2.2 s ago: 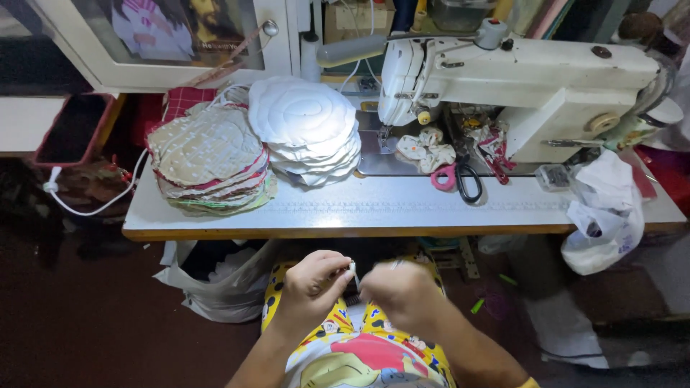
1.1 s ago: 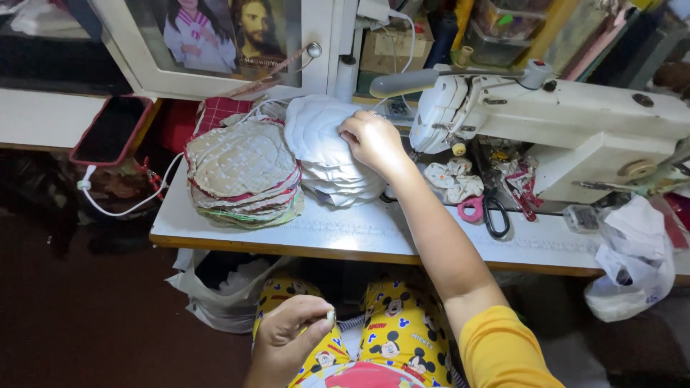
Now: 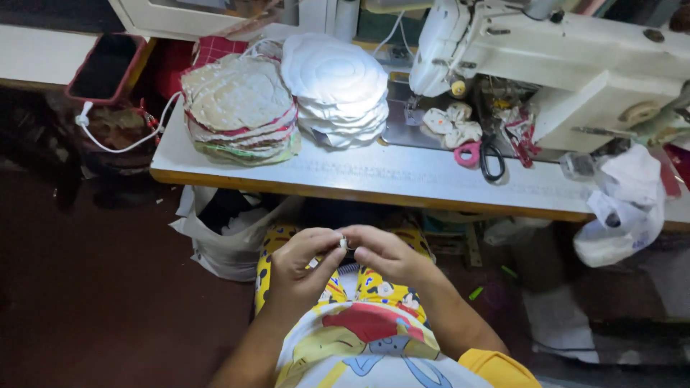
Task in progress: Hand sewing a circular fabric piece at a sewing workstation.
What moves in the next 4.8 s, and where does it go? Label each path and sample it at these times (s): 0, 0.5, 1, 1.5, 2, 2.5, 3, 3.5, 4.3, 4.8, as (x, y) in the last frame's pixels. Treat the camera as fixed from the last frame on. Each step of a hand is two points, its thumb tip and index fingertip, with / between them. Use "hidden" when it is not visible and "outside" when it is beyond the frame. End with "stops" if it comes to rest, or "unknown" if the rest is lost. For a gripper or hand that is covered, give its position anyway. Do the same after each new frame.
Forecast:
small bobbin of white thread: (344, 242) (352, 251) (351, 257) (355, 259) (348, 252) (346, 246) (345, 245) (349, 246) (352, 258) (351, 253)
left hand: (342, 249)/(342, 238) (349, 258)/(350, 248) (349, 263)/(350, 254) (353, 264)/(354, 254) (345, 257)/(347, 250) (343, 250)/(344, 247) (343, 250)/(343, 247) (347, 251)/(347, 246) (351, 262)/(351, 259) (347, 256)/(352, 247)
right hand: (358, 253)/(336, 235) (366, 275)/(366, 281) (356, 261)/(359, 260) (366, 234)/(367, 242) (371, 287)/(369, 292) (362, 300)/(366, 307) (357, 308)/(362, 314) (373, 305)/(357, 308) (376, 244)/(370, 249) (369, 262)/(359, 271)

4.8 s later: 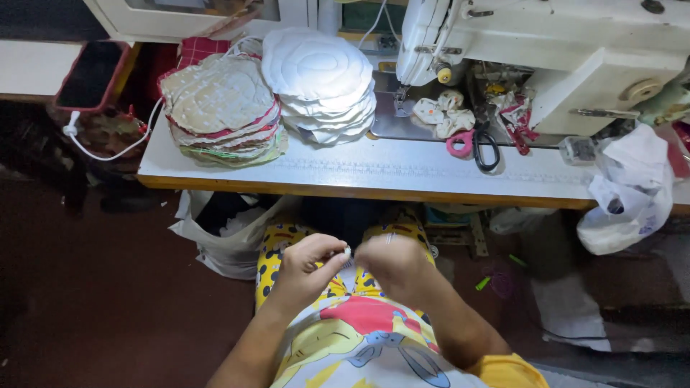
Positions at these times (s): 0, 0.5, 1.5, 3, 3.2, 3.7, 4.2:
small bobbin of white thread: (347, 251) (345, 252) (326, 242) (346, 258) (348, 262) (347, 312) (367, 327)
left hand: (343, 253)/(348, 245) (341, 254)/(346, 246) (324, 249)/(324, 238) (342, 267)/(342, 253) (345, 271)/(345, 257) (344, 318)/(348, 304) (366, 328)/(366, 325)
right hand: (364, 260)/(354, 270) (370, 247)/(360, 255) (385, 243)/(380, 221) (384, 239)/(387, 229) (344, 268)/(356, 268) (408, 218)/(412, 236) (270, 285)/(258, 272)

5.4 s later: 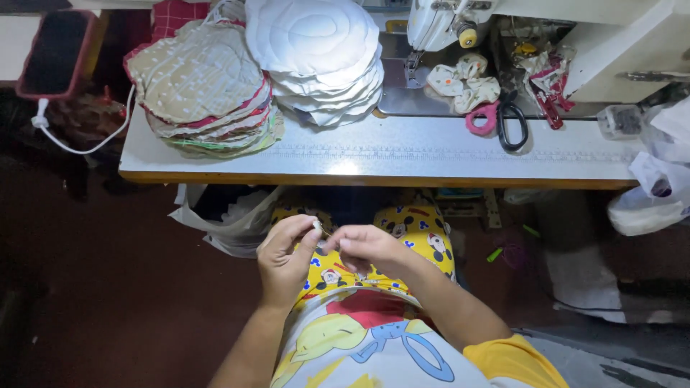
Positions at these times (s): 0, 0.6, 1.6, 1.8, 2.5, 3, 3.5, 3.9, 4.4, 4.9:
small bobbin of white thread: (318, 225) (337, 245) (340, 251) (346, 255) (334, 251) (339, 257) (342, 260) (341, 256) (337, 253) (352, 269)
left hand: (316, 231)/(312, 221) (338, 252)/(335, 243) (338, 257)/(338, 249) (344, 261)/(344, 255) (331, 256)/(332, 250) (337, 261)/(338, 256) (340, 264)/(343, 258) (336, 261)/(339, 254) (335, 259)/(337, 252) (351, 272)/(353, 266)
right hand: (341, 241)/(324, 249) (341, 215)/(340, 218) (364, 282)/(358, 286) (360, 233)/(354, 234) (353, 277)/(349, 277) (354, 263)/(353, 268) (351, 264)/(353, 267) (364, 284)/(363, 287) (354, 282)/(353, 289) (363, 232)/(365, 238)

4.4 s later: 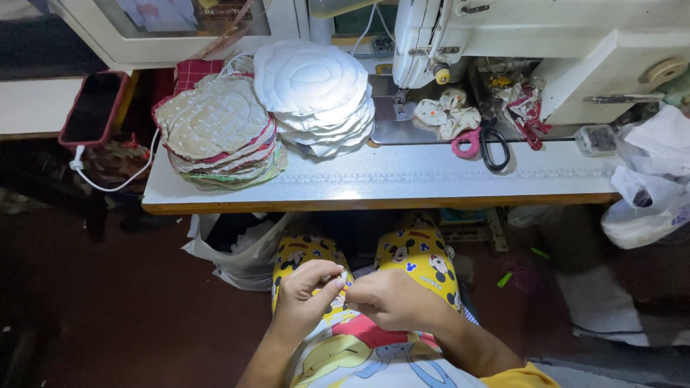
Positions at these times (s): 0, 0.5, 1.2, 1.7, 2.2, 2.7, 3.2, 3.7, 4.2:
small bobbin of white thread: (344, 275) (358, 290) (356, 288) (348, 279) (353, 281) stops
left hand: (342, 280)/(343, 273) (357, 292)/(359, 287) (354, 292)/(356, 288) (347, 286)/(348, 281) (350, 285)/(352, 280) stops
right hand: (360, 302)/(360, 309) (367, 254)/(369, 260) (366, 259)/(370, 266) (364, 284)/(371, 287) (380, 294)/(376, 297) (364, 278)/(371, 282) (361, 279)/(371, 285) (361, 280)/(366, 286) (358, 283)/(364, 287)

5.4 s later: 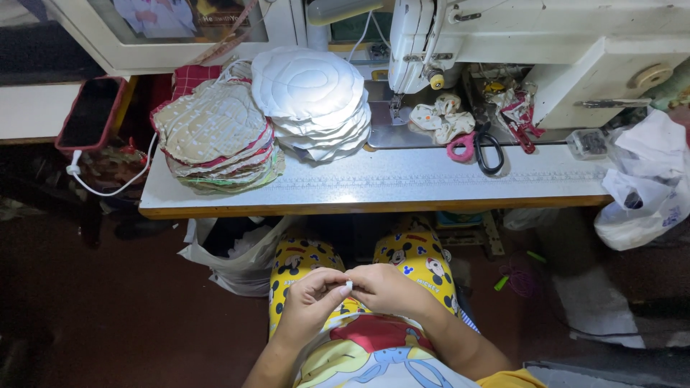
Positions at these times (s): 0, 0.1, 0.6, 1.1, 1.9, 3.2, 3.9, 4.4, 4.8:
small bobbin of white thread: (349, 285) (349, 285) (349, 286) (349, 287) (331, 273) (325, 270) (341, 281) (334, 272) (331, 271)
left hand: (346, 288)/(350, 281) (346, 288)/(350, 281) (346, 289)/(350, 281) (347, 290)/(352, 282) (330, 278)/(330, 270) (325, 275)/(325, 267) (338, 285)/(340, 279) (332, 276)/(334, 271) (328, 275)/(329, 269)
right hand: (349, 291)/(347, 294) (348, 291)/(346, 294) (349, 291)/(345, 293) (348, 292)/(342, 292) (346, 286)/(359, 291) (354, 297)/(356, 301) (361, 271)/(355, 275) (359, 303)/(358, 310) (350, 307)/(358, 311)

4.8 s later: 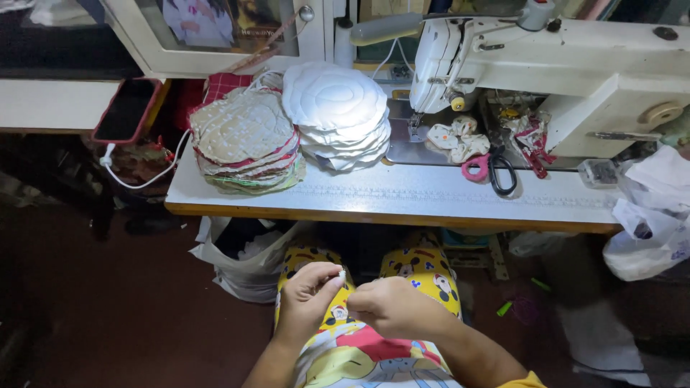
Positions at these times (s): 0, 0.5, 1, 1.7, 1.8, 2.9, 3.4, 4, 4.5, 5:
small bobbin of white thread: (343, 275) (342, 274) (349, 282) (343, 273) (343, 275) (341, 279) (333, 271) (329, 271) (335, 276) (340, 282)
right hand: (358, 312)/(367, 316) (364, 289)/(356, 289) (353, 248)/(366, 253) (359, 265)/(355, 266) (355, 252)/(361, 255) (357, 266)/(351, 265) (345, 270)/(350, 276) (363, 300)/(358, 302) (361, 264)/(352, 262) (347, 248)/(363, 253)

